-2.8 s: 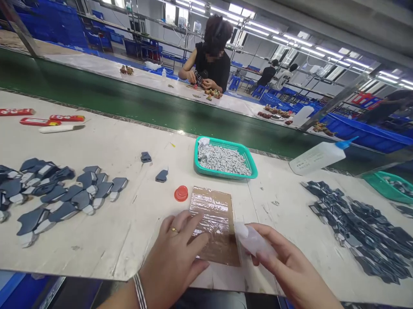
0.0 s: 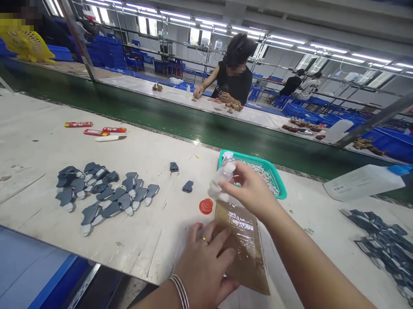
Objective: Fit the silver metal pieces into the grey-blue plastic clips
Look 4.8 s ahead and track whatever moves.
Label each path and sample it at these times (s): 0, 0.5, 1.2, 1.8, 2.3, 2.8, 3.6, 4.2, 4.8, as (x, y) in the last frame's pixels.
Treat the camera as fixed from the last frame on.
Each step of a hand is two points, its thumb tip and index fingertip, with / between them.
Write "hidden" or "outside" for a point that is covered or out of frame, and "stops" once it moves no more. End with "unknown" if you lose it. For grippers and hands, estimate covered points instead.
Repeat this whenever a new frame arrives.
small translucent glue bottle: (221, 182) (200, 164) (199, 158) stops
grey-blue plastic clip: (174, 167) (174, 167) (175, 179) (176, 192) (198, 235) (221, 261) (229, 299) (223, 306) (196, 242)
small silver metal piece: hidden hidden hidden hidden hidden hidden hidden (279, 261) (296, 265)
left hand: (243, 286)/(237, 254) (241, 282)/(232, 252) (184, 173)/(182, 168) (186, 196)/(187, 184) (209, 234)/(201, 218) (242, 272)/(231, 246) outside/(239, 295) (232, 289)/(239, 294) (210, 241)/(209, 240)
right hand: (222, 182)/(224, 174) (196, 159)/(202, 154) (305, 230)/(305, 231) (297, 213)/(298, 211) (292, 205)/(294, 204) (312, 231)/(308, 235) (308, 248)/(300, 249) (286, 263)/(278, 259) (300, 269)/(294, 257)

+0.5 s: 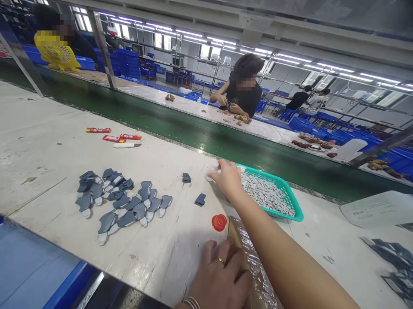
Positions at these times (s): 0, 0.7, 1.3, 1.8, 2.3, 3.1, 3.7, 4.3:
grey-blue plastic clip: (187, 178) (188, 190) (190, 204) (216, 254) (247, 287) outside outside (216, 264)
small silver metal piece: hidden hidden hidden hidden hidden hidden (300, 291) (320, 298)
left hand: outside/(248, 275) (196, 184)/(195, 178) (201, 209)/(200, 197) (228, 254)/(216, 235) (269, 304)/(252, 270) outside outside (231, 263)/(229, 261)
right hand: (209, 170)/(215, 166) (327, 258)/(326, 258) (315, 236)/(315, 233) (307, 227)/(310, 226) (332, 258)/(328, 262) (328, 277)/(320, 278) (309, 295)/(298, 288) (326, 303)/(316, 288)

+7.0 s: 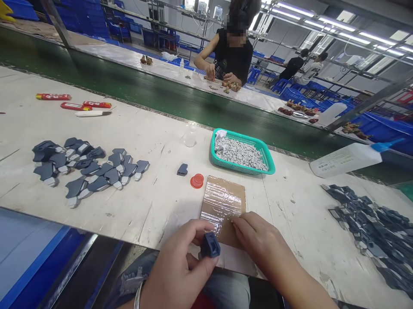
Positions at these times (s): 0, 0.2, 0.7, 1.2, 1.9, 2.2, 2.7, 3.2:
grey-blue plastic clip: (210, 245) (212, 246) (217, 251) (220, 261) (214, 254) (215, 258) (213, 260) (205, 245)
small silver metal piece: (232, 221) (237, 221) (239, 234) (229, 252) (232, 258) (227, 266) (218, 250) (211, 237)
left hand: (213, 253)/(213, 229) (214, 255)/(213, 236) (219, 263)/(223, 241) (221, 268)/(231, 246) (217, 262)/(227, 229) (220, 268)/(228, 249) (213, 266)/(224, 248) (213, 256)/(214, 233)
right hand: (240, 222)/(235, 229) (243, 221)/(237, 226) (240, 237)/(237, 237) (239, 257)/(226, 253) (243, 264)/(228, 258) (240, 271)/(228, 268) (248, 274)/(227, 278) (228, 272)/(217, 241)

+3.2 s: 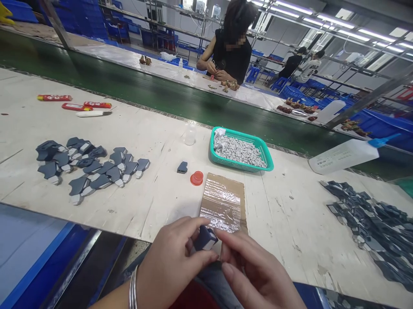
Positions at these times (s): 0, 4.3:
grey-blue plastic clip: (205, 239) (139, 180)
grey-blue plastic clip: (183, 167) (199, 255)
left hand: (212, 249)/(213, 228) (219, 255)/(222, 259)
right hand: (227, 263)/(216, 233) (232, 254)/(226, 251)

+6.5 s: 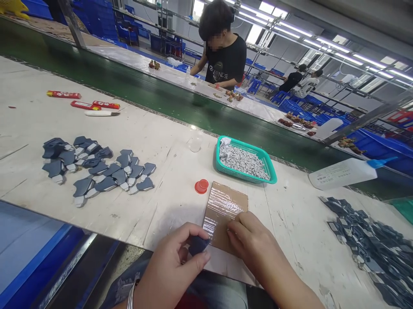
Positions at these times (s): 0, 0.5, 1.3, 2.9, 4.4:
grey-blue plastic clip: (197, 245) (204, 245) hidden (193, 249) (211, 250)
small silver metal piece: (233, 232) (236, 239) (225, 259) (217, 256) (240, 227)
left hand: (207, 252)/(206, 239) (209, 250)/(215, 241) (219, 258)/(230, 252) (218, 248)/(214, 260) (215, 261)/(215, 237)
right hand: (233, 226)/(230, 234) (238, 233)/(241, 244) (229, 250)/(226, 263) unknown

